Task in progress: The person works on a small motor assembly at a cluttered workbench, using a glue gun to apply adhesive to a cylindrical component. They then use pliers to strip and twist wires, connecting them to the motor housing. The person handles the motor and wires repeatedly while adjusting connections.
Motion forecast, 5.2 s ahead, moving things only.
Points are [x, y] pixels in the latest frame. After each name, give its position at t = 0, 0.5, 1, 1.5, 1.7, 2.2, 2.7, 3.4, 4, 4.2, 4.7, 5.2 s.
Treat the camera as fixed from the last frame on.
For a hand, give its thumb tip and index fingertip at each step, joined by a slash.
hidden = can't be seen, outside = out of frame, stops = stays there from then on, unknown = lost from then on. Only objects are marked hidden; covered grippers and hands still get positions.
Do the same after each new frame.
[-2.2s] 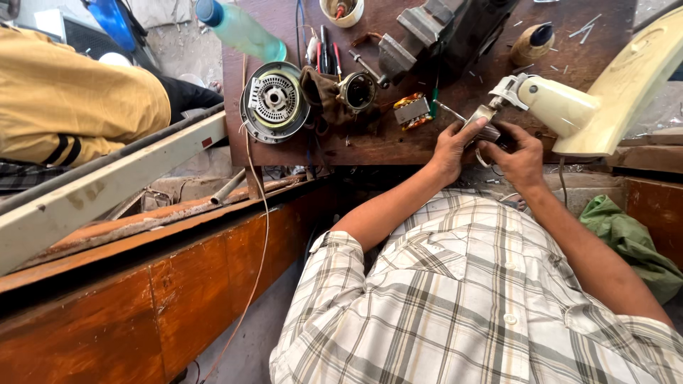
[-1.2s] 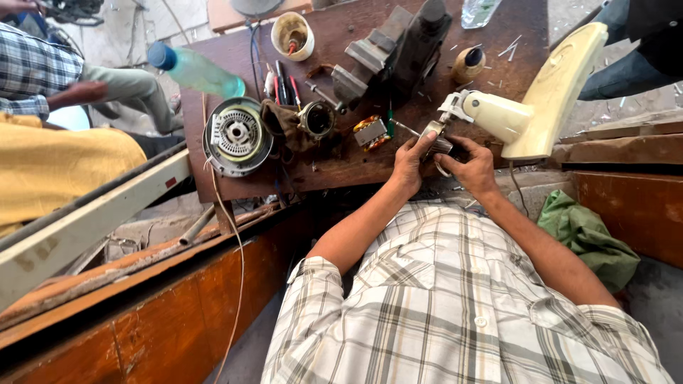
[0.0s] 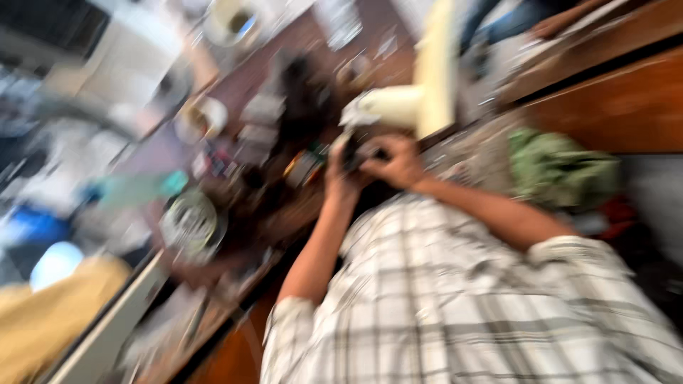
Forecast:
small metal fan motor: [357, 153] [358, 141] [368, 132] [361, 121] [361, 128] [353, 131] [349, 138] [355, 132] [364, 136] [365, 134] [345, 135] [347, 133]
left hand: [339, 147]/[352, 141] [338, 138]/[351, 133] [350, 126]/[359, 119] [342, 113]/[354, 109] [342, 115]/[352, 112] [335, 123]/[346, 119] [335, 122]/[349, 118] [338, 122]/[347, 118] [341, 127]/[351, 122] [348, 120]/[360, 114] [328, 125]/[341, 123] [329, 124]/[340, 120]
right hand: [364, 167]/[368, 146] [364, 158]/[365, 135] [375, 146]/[377, 120] [365, 135]/[371, 111] [365, 140]/[368, 113] [361, 146]/[364, 119] [357, 138]/[358, 130] [362, 145]/[364, 125] [375, 148]/[376, 124] [374, 144]/[374, 121] [354, 145]/[355, 127] [352, 145]/[354, 124]

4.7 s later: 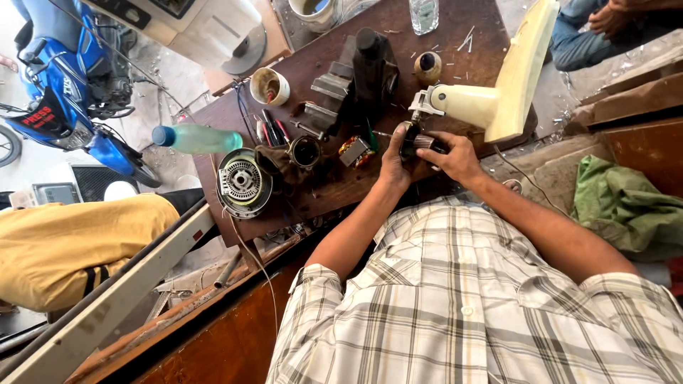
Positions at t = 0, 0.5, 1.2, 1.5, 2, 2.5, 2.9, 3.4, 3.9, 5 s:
small metal fan motor: [413, 142] [415, 142] [416, 140] [416, 140] [419, 142] [423, 148] [432, 145] [424, 153] [429, 147] [398, 146]
white motor cable: hidden hidden hidden hidden [440, 166] [444, 159] [449, 155] [454, 150] [459, 146] [445, 154]
left hand: [399, 129]/[412, 130] [400, 129]/[412, 127] [401, 128]/[411, 125] [403, 127]/[414, 126] [406, 126]/[417, 126] [409, 130]/[419, 128] [417, 128]/[429, 126] [413, 135]/[425, 131] [412, 133]/[421, 129] [412, 143]/[393, 143]
right hand: [420, 153]/[425, 136] [418, 154]/[424, 134] [419, 153]/[426, 133] [422, 152]/[429, 131] [425, 152]/[433, 130] [451, 143]/[446, 131] [440, 163]/[445, 145] [467, 161]/[470, 156] [471, 163]/[470, 160] [470, 179]/[469, 170]

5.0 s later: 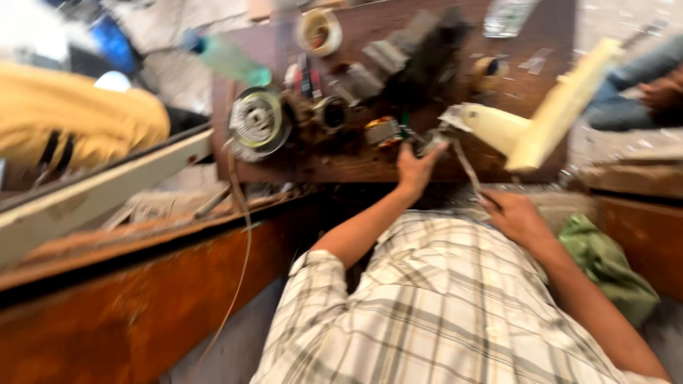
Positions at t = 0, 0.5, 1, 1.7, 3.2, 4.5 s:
small metal fan motor: [429, 143] [451, 145] stops
white motor cable: [467, 169] [476, 164] [479, 161] [478, 172] [453, 160] [477, 165]
red-handled pliers: [303, 79] [303, 79] [331, 76] [322, 83] [551, 209] [495, 191]
left hand: [443, 146]/[420, 138] [452, 164]/[425, 161] [322, 66]/[321, 65] [321, 87]/[310, 85] [462, 176]/[465, 180] [479, 202]/[484, 210]
right hand: [482, 202]/[483, 193] [488, 201]/[489, 188] [497, 190]/[508, 172] [494, 187]/[502, 172] [546, 237]/[540, 227] [494, 216]/[501, 201]

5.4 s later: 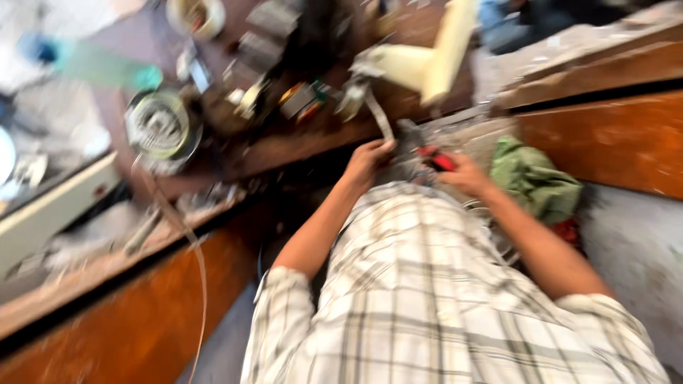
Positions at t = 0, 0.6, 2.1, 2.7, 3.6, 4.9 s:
white motor cable: [379, 115] [382, 116] [394, 123] [392, 120] [391, 141] [391, 123]
red-handled pliers: [429, 154] [433, 170] [436, 183] [438, 180] [438, 189] [427, 176]
left hand: [389, 145]/[394, 147] [387, 144]/[389, 137] [403, 140]/[405, 146] [403, 142]/[408, 150] [397, 156]/[400, 168] [396, 159]/[401, 153]
right hand: [434, 176]/[428, 162] [456, 189]/[433, 183] [454, 212]/[436, 184] [447, 203]/[436, 184] [447, 205]/[439, 193] [440, 201]/[427, 188]

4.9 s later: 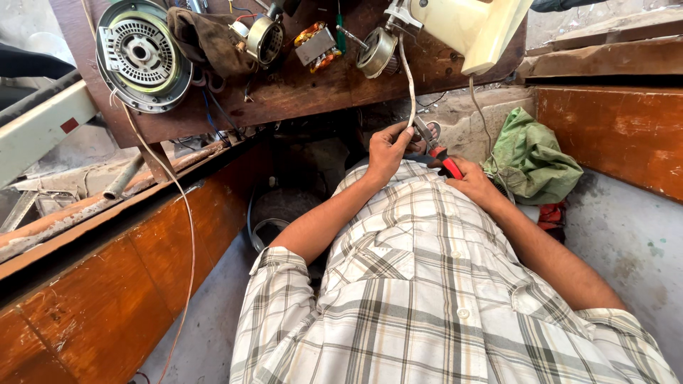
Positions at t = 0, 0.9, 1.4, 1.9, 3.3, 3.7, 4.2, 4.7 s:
white motor cable: [411, 87] [417, 85] [482, 88] [476, 94] [480, 88] [493, 92] [476, 86] [421, 97]
red-handled pliers: [438, 153] [443, 155] [466, 154] [455, 159] [452, 152] [452, 153] [450, 146] [451, 114]
left hand: [409, 130]/[415, 124] [416, 131]/[416, 126] [423, 135]/[418, 132] [404, 137]/[407, 138] [405, 120]/[410, 118] [415, 120]/[417, 114] [409, 114]/[413, 108] [419, 124]/[413, 121]
right hand: [446, 183]/[435, 165] [455, 181]/[449, 174] [460, 186]/[448, 158] [456, 190]/[448, 185] [447, 186]/[442, 184] [447, 181]/[441, 173] [449, 176]/[441, 165] [446, 138]/[451, 125]

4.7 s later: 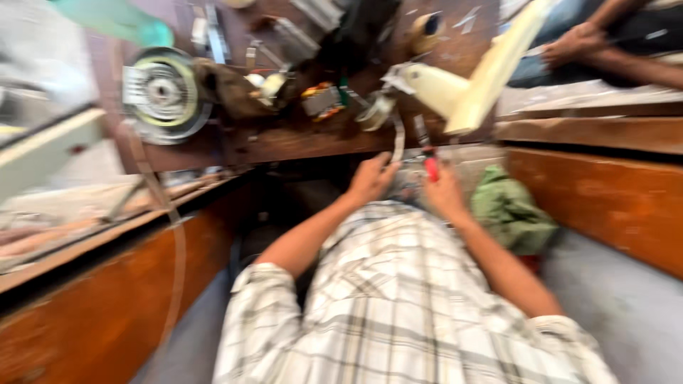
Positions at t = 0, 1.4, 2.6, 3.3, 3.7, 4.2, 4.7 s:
white motor cable: [399, 135] [388, 153] [388, 153] [417, 114] [447, 81] [472, 76] [481, 72]
red-handled pliers: [428, 155] [420, 119] stops
large metal scissors: hidden hidden [446, 180] [415, 172] [413, 164] stops
left hand: [400, 162]/[395, 160] [250, 131]/[249, 130] [389, 183]/[400, 191] [399, 162]/[402, 157] [402, 162]/[406, 163] [404, 163]/[408, 158] [407, 161]/[412, 157]
right hand: [425, 177]/[430, 166] [428, 167]/[430, 155] [418, 210]/[429, 180] [397, 205]/[420, 183] [386, 192]/[418, 170] [392, 189]/[420, 168] [401, 188]/[424, 163]

